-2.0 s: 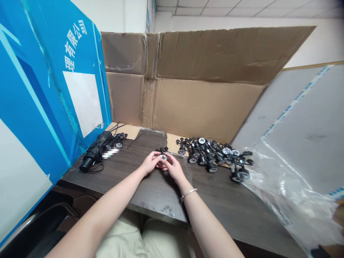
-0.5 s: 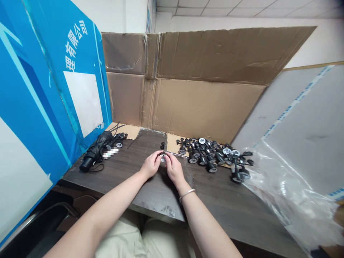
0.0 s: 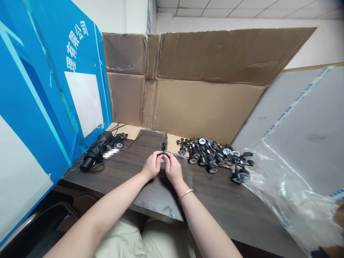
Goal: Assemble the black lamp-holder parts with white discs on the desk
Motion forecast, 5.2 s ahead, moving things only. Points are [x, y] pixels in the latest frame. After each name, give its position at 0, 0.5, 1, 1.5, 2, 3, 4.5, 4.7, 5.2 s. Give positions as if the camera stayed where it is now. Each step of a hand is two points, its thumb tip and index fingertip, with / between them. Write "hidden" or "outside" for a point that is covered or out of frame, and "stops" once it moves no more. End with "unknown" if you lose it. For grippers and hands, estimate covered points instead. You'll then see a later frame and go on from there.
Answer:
left hand: [160, 157]/[163, 154] [160, 156]/[163, 153] [159, 156]/[163, 152] [160, 157]/[163, 152] [159, 156]/[163, 153] [159, 155]/[162, 152] [171, 177]/[169, 155] [171, 177]/[169, 155] [171, 181]/[168, 152]

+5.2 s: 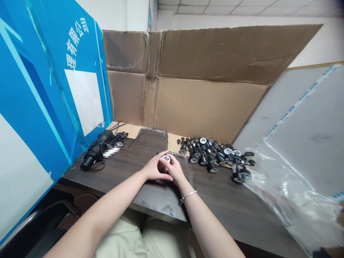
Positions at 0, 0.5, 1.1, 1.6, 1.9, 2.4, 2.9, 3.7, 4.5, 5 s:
left hand: [171, 181]/[168, 152] [162, 157]/[166, 155] [161, 157]/[164, 155] [162, 157]/[166, 156] [163, 157]/[165, 159] [160, 155]/[164, 154] [159, 156]/[164, 152] [161, 155]/[163, 155] [158, 155]/[163, 153] [160, 156]/[165, 157]

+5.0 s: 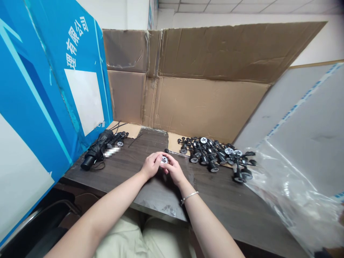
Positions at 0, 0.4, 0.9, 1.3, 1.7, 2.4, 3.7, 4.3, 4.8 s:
left hand: [161, 156]/[166, 156] [162, 156]/[166, 157] [164, 163]/[169, 157] [172, 177]/[171, 156] [167, 163]/[170, 154] [159, 155]/[162, 152] stops
right hand: [160, 164]/[160, 156] [161, 164]/[161, 156] [160, 160]/[162, 159] [161, 159]/[163, 159] [163, 157]/[165, 159] [167, 154]/[162, 154] [162, 160]/[161, 155] stops

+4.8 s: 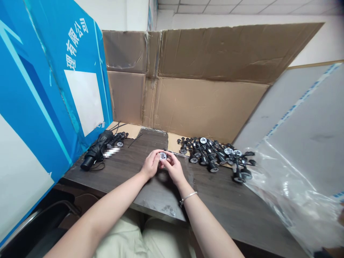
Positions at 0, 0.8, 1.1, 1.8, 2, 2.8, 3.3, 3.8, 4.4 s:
left hand: [158, 155]/[163, 152] [163, 159]/[167, 153] [167, 169]/[169, 154] [170, 170]/[169, 155] [169, 168]/[167, 153] [161, 157]/[164, 152] stops
right hand: [161, 159]/[163, 153] [163, 158]/[166, 156] [165, 156]/[166, 157] [165, 157]/[166, 156] [167, 156]/[165, 154] [164, 159]/[163, 154] [163, 159]/[162, 154] [162, 160]/[162, 154] [165, 156]/[163, 152]

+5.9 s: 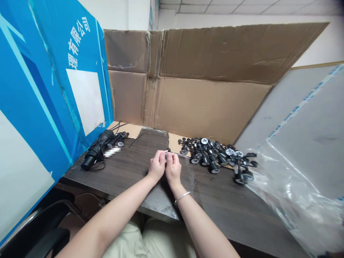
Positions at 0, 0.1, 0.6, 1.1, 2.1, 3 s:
black lamp-holder part with white disc: [166, 156] [166, 155] [164, 154] [165, 154] [163, 156] [137, 146]
left hand: [163, 154]/[167, 153] [163, 153]/[167, 153] [161, 153]/[164, 152] [163, 153]/[165, 152] [158, 155]/[164, 150] [143, 148]/[138, 144]

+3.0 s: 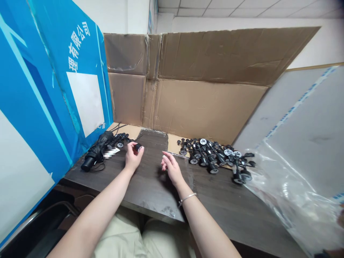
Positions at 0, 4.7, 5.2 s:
black lamp-holder part with white disc: [137, 147] [119, 141] [119, 141]
black lamp-holder part with white disc: [244, 172] hidden [255, 156]
left hand: [143, 149]/[137, 145] [111, 156]/[112, 156] [111, 157]/[112, 157]

